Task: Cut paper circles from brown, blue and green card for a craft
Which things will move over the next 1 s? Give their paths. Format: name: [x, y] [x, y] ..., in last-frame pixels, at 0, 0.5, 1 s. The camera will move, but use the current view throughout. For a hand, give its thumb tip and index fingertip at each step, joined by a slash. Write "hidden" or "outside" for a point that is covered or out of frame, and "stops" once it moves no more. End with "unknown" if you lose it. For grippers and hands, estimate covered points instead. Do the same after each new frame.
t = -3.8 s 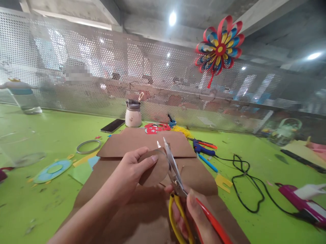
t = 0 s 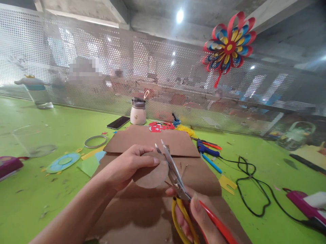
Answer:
left hand: [163, 163]/[165, 161] [163, 163]/[167, 162] [159, 155]/[158, 156]

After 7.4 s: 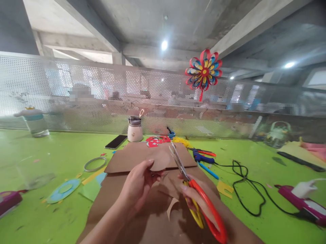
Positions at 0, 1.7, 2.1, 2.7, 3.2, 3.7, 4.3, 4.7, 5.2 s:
brown card circle: [158, 159] [172, 179] [169, 176] [167, 174] [172, 178] [172, 180] [172, 188] [169, 187] [172, 184]
left hand: [155, 160]/[159, 163] [168, 171]/[168, 177] [169, 173]/[165, 179] [167, 172]/[162, 175] [173, 175]/[169, 178] [163, 163]/[168, 173] [175, 187]/[175, 188] [175, 183]/[175, 184] [173, 178]/[168, 185]
right hand: [179, 185]/[177, 179] [175, 174]/[181, 181] [186, 161]/[184, 164] [183, 169]/[183, 166] [180, 170]/[181, 181] [180, 173]/[181, 182] [179, 182]/[181, 189] [174, 184]/[177, 189] [176, 180]/[182, 188]

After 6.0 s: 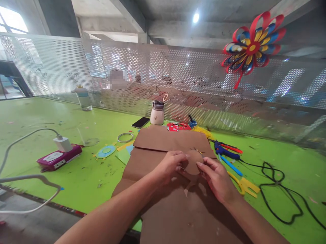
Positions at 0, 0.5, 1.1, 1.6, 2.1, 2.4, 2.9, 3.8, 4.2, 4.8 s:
left hand: [190, 158]/[186, 163] [180, 135]/[175, 142] [145, 159]/[144, 162] [125, 143]/[123, 142] [135, 158]/[133, 153] [133, 157]/[132, 153] [130, 153]/[133, 152] [134, 152]/[132, 154] [129, 147]/[131, 145] [124, 147]/[125, 141]
right hand: [197, 163]/[201, 169] [196, 161]/[198, 165] [196, 162]/[196, 166] [197, 162]/[198, 165] [194, 164]/[198, 168] [194, 164]/[197, 168] [195, 165]/[196, 170] [193, 166]/[195, 171] [193, 165]/[195, 171] [197, 162]/[198, 166]

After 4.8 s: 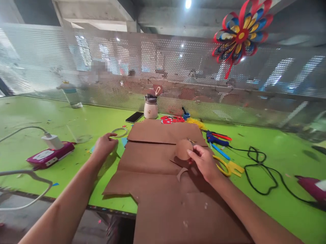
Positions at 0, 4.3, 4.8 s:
light blue card sheet with a round hole: [124, 142] [116, 142] [120, 129]
left hand: [116, 142]/[117, 137] [111, 131]/[108, 130] unknown

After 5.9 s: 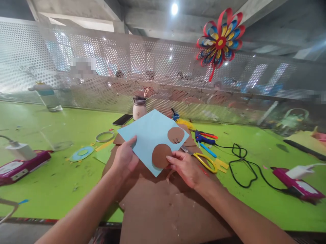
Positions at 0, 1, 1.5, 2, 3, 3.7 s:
red and yellow handled scissors: [196, 157] [196, 157] [196, 157] [196, 157] [193, 155] [189, 144]
brown card circle: [162, 156] [165, 146] [173, 158] [159, 179] [152, 179] [152, 179]
light blue card sheet with a round hole: [152, 138] [159, 143] [133, 180] stops
left hand: [138, 137]/[140, 132] [158, 147]/[164, 146] [92, 149]/[87, 137] [152, 173]/[152, 164] [153, 172]/[159, 166] [146, 175]/[156, 172]
right hand: [167, 157]/[166, 158] [170, 152]/[169, 150] [176, 157]/[176, 156] [162, 174]/[164, 174] [196, 167]/[193, 156] [195, 154]/[192, 141]

